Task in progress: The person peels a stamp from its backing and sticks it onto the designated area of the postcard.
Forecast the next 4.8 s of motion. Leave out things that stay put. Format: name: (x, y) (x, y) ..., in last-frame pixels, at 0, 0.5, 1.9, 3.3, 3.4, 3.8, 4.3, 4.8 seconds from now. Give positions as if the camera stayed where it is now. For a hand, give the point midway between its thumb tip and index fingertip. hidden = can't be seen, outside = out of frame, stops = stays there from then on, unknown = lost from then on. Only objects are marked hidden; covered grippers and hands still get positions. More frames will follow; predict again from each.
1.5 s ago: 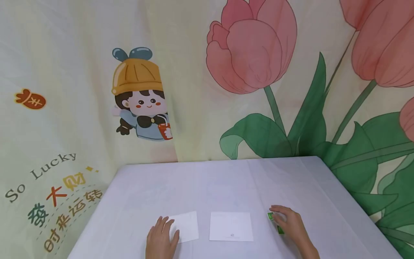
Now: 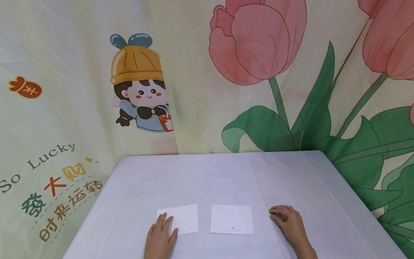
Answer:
green postage stamp: (272, 212) (272, 213) (272, 214) (273, 214) (273, 214) (271, 214) (262, 216) (251, 219)
white stamp backing paper: hidden hidden hidden (273, 214) (273, 214) (271, 214) (263, 216) (251, 219)
right hand: (258, 212) (258, 212) (258, 210) (263, 206) (263, 206) (261, 206) (251, 208) (239, 210)

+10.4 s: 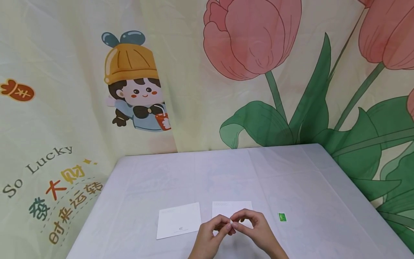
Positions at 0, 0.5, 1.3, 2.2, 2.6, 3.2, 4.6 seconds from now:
green postage stamp: (232, 222) (231, 222) (233, 225) (238, 228) (238, 228) (233, 226) (229, 225)
white stamp backing paper: (232, 222) (231, 222) (233, 224) (238, 217) (245, 215) (274, 216) (299, 226)
right hand: (221, 217) (221, 216) (223, 215) (229, 208) (235, 206) (264, 208) (292, 219)

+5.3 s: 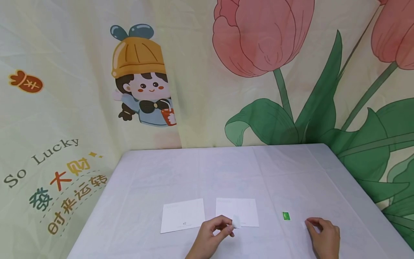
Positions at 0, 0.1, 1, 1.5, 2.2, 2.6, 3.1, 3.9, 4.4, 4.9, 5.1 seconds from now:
green postage stamp: (235, 222) (236, 222) (234, 221) (234, 221) (236, 223) (237, 223) (238, 224) (234, 224) (232, 225) (226, 218) (222, 213)
left hand: (223, 223) (224, 224) (221, 223) (221, 223) (223, 224) (223, 225) (223, 223) (217, 214) (216, 214) (211, 210) (206, 206)
right hand: (296, 219) (297, 219) (298, 212) (272, 201) (231, 212) (229, 215) (230, 215) (226, 223) (224, 224) (219, 217) (214, 213)

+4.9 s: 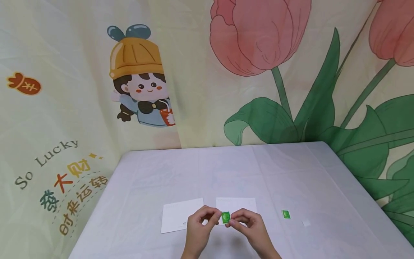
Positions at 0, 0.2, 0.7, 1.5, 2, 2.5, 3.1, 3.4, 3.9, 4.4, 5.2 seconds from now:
green postage stamp: (226, 217) (221, 213) (207, 202) (199, 197) (199, 202) stops
left hand: (211, 210) (206, 206) (192, 196) (185, 193) (185, 197) stops
right hand: (218, 216) (213, 212) (200, 202) (192, 198) (192, 203) stops

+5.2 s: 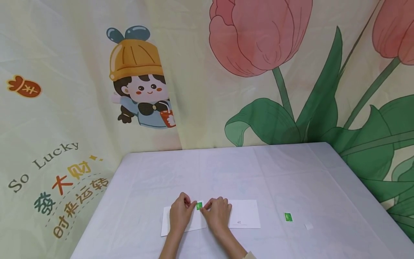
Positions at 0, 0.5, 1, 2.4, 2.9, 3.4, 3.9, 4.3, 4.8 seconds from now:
left hand: (183, 199) (181, 197) (169, 201) (164, 214) (163, 214) (166, 208) (201, 212) (214, 220) (217, 225)
right hand: (193, 206) (192, 206) (190, 197) unknown

